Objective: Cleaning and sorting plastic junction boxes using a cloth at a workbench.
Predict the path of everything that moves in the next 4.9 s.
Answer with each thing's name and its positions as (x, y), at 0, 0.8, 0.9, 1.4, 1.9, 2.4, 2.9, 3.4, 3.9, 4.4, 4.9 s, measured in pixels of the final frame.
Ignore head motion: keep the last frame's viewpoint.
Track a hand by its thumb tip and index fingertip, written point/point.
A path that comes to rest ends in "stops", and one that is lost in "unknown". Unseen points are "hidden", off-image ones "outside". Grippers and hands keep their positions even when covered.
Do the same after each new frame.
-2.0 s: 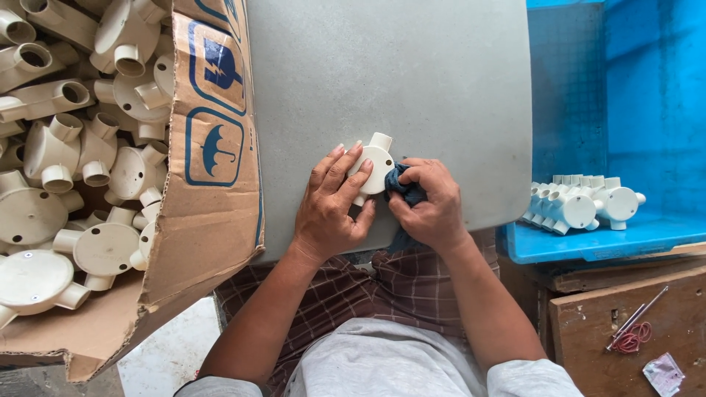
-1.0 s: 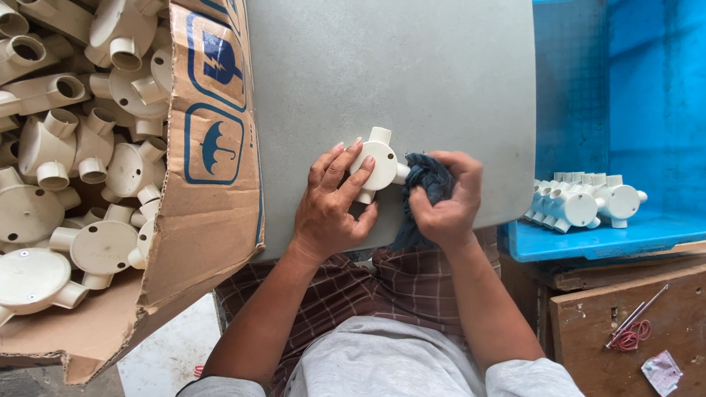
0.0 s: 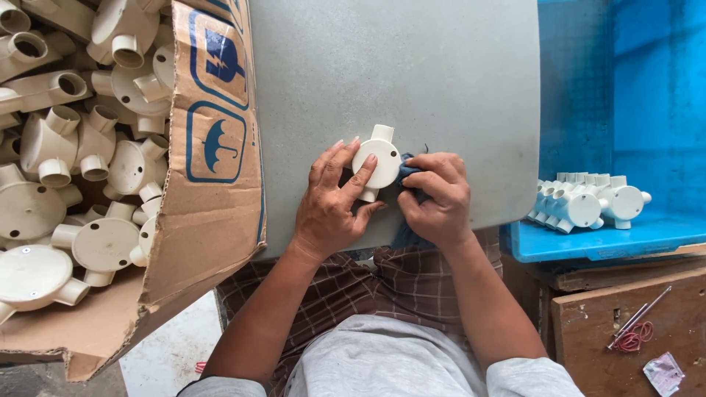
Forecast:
left hand: (384, 201)/(377, 159) (383, 193)/(373, 150) (382, 195)/(374, 151) (380, 197)/(374, 154) (384, 195)/(375, 153) (389, 194)/(377, 152) (372, 180)/(377, 160) (382, 182)/(378, 162) (382, 187)/(379, 166) (383, 186)/(381, 165) (386, 206)/(383, 168)
right hand: (404, 185)/(403, 182) (399, 191)/(398, 183) (406, 181)/(403, 175) (408, 176)/(408, 166) (409, 186)/(404, 181) (406, 190)/(404, 184) (408, 202)/(406, 192) (417, 187)/(418, 185) (411, 188)/(413, 187) (405, 189)/(407, 187) (405, 182)/(409, 183)

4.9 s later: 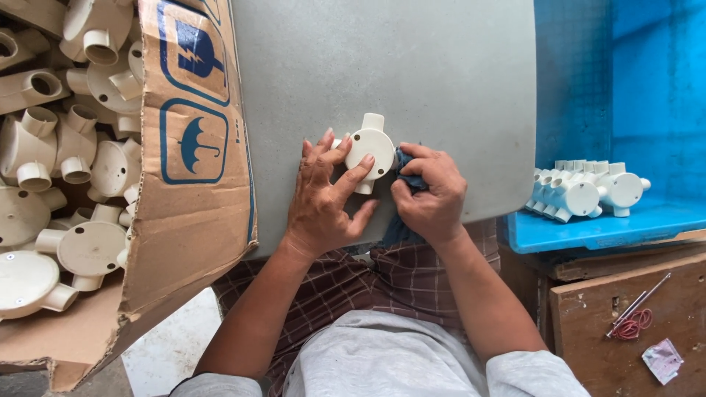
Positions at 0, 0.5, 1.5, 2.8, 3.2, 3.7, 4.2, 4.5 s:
dark blue cloth: (408, 174) (393, 170) (398, 180) (398, 195) (398, 179) (395, 177) (410, 178) (397, 174)
left hand: (378, 199)/(374, 160) (377, 189)/(364, 153) (378, 191)/(369, 156) (375, 186)/(367, 153) (367, 179)/(370, 158) (369, 179)/(368, 164) (371, 198)/(371, 163) (370, 199)/(372, 165)
right hand: (397, 175)/(401, 176) (386, 180)/(385, 166) (394, 180)/(389, 173) (393, 198)/(391, 194) (387, 182)/(388, 172) (380, 188)/(380, 182) (398, 173)/(410, 166) (389, 179)/(392, 168)

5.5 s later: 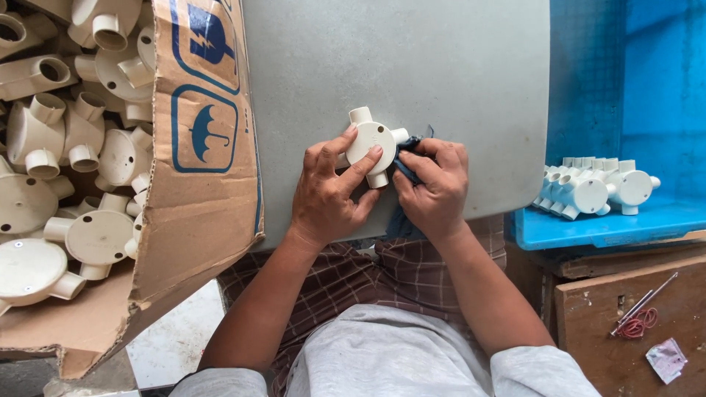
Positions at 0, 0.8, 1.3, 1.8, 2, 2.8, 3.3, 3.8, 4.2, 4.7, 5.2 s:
white four-way plastic junction box: (370, 148) (367, 143) (364, 141) (361, 141) (363, 141) (367, 144) (361, 145) (372, 144) (377, 148) (372, 156) (378, 163)
dark blue cloth: (407, 165) (396, 177) (401, 188) (403, 187) (419, 172) (386, 135) (430, 158) (415, 145) (397, 144) (391, 159) (402, 161)
left hand: (381, 187)/(381, 152) (377, 183)/(378, 148) (381, 181)/(375, 143) (378, 177)/(374, 139) (383, 183)/(377, 140) (372, 185)/(349, 118) (370, 186)/(350, 138) (377, 186)/(368, 145) (385, 194)/(368, 146) (366, 170)/(348, 129) (383, 210)/(367, 136)
right hand: (399, 162)/(400, 154) (390, 184)/(385, 175) (397, 190)/(392, 189) (396, 185)/(392, 184) (418, 161)/(415, 151) (388, 149)/(380, 140) (355, 165)/(342, 138) (424, 162)/(408, 155) (387, 188)/(377, 171) (379, 182)/(379, 160) (391, 169)/(398, 139)

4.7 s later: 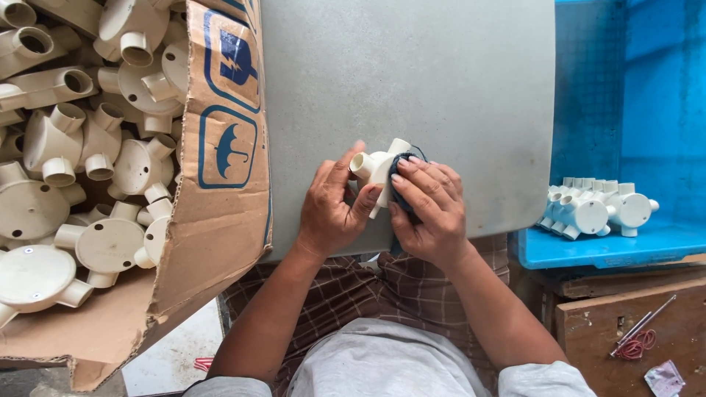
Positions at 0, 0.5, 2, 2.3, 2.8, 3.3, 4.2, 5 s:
left hand: (377, 190)/(360, 148) (391, 228)/(378, 156) (396, 217)/(390, 159) (396, 219)/(387, 150) (398, 223)/(389, 154) (395, 223)/(388, 156) (393, 225)/(388, 156) (399, 216)/(394, 164)
right hand: (389, 202)/(390, 180) (401, 189)/(408, 161) (387, 195)/(385, 186) (396, 197)/(392, 191) (393, 190)/(392, 185) (398, 193)/(395, 188) (398, 195)/(394, 193) (409, 210)/(400, 211)

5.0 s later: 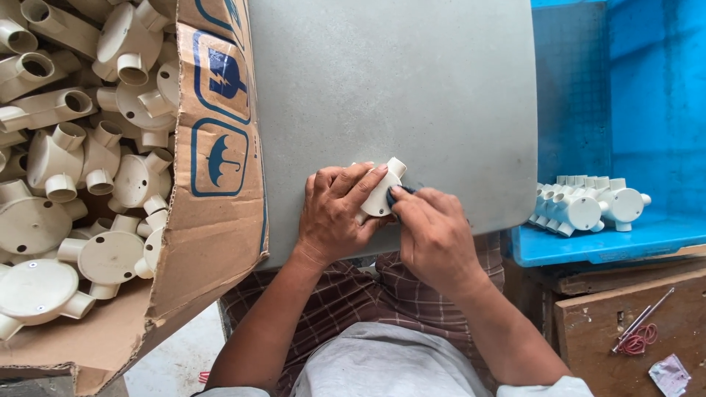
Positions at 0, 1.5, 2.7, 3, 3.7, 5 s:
white four-way plastic junction box: (377, 192) (382, 181) (381, 177) (381, 176) (383, 178) (391, 176)
dark blue cloth: (397, 193) (395, 164) (406, 173) (398, 172) (397, 166) (409, 171)
left hand: (392, 219)/(385, 169) (390, 219)/(375, 162) (395, 215)/(368, 157) (390, 212)/(371, 154) stops
right hand: (400, 212)/(392, 213) (400, 184)/(392, 186) (406, 195)/(395, 190) (399, 199)/(389, 188) (403, 189)/(390, 181) (415, 203)/(398, 188)

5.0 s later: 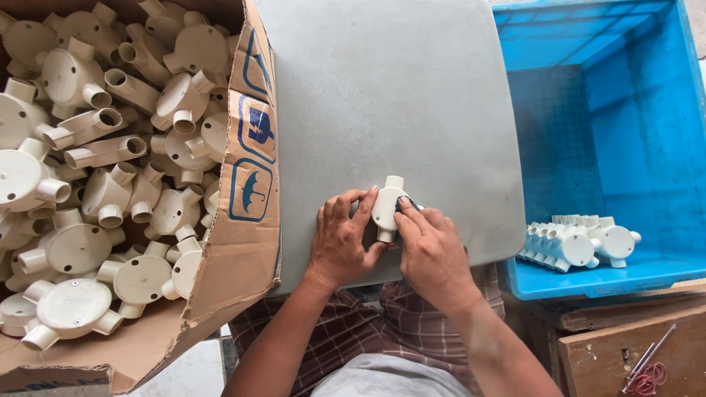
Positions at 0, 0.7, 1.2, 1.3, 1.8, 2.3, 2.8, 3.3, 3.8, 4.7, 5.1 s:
dark blue cloth: (404, 203) (403, 202) (399, 200) (399, 199) (400, 206) (400, 209) (398, 207) (397, 209) (396, 203) (402, 207) (401, 224)
right hand: (410, 230)/(395, 218) (408, 222)/(398, 212) (405, 221)/(395, 209) (406, 223)/(394, 211) (407, 228)/(394, 219) (405, 230)/(394, 226) (404, 227)/(392, 222) (403, 227)/(390, 222) (405, 222)/(393, 219) (407, 225)/(396, 218) (402, 247)/(391, 237)

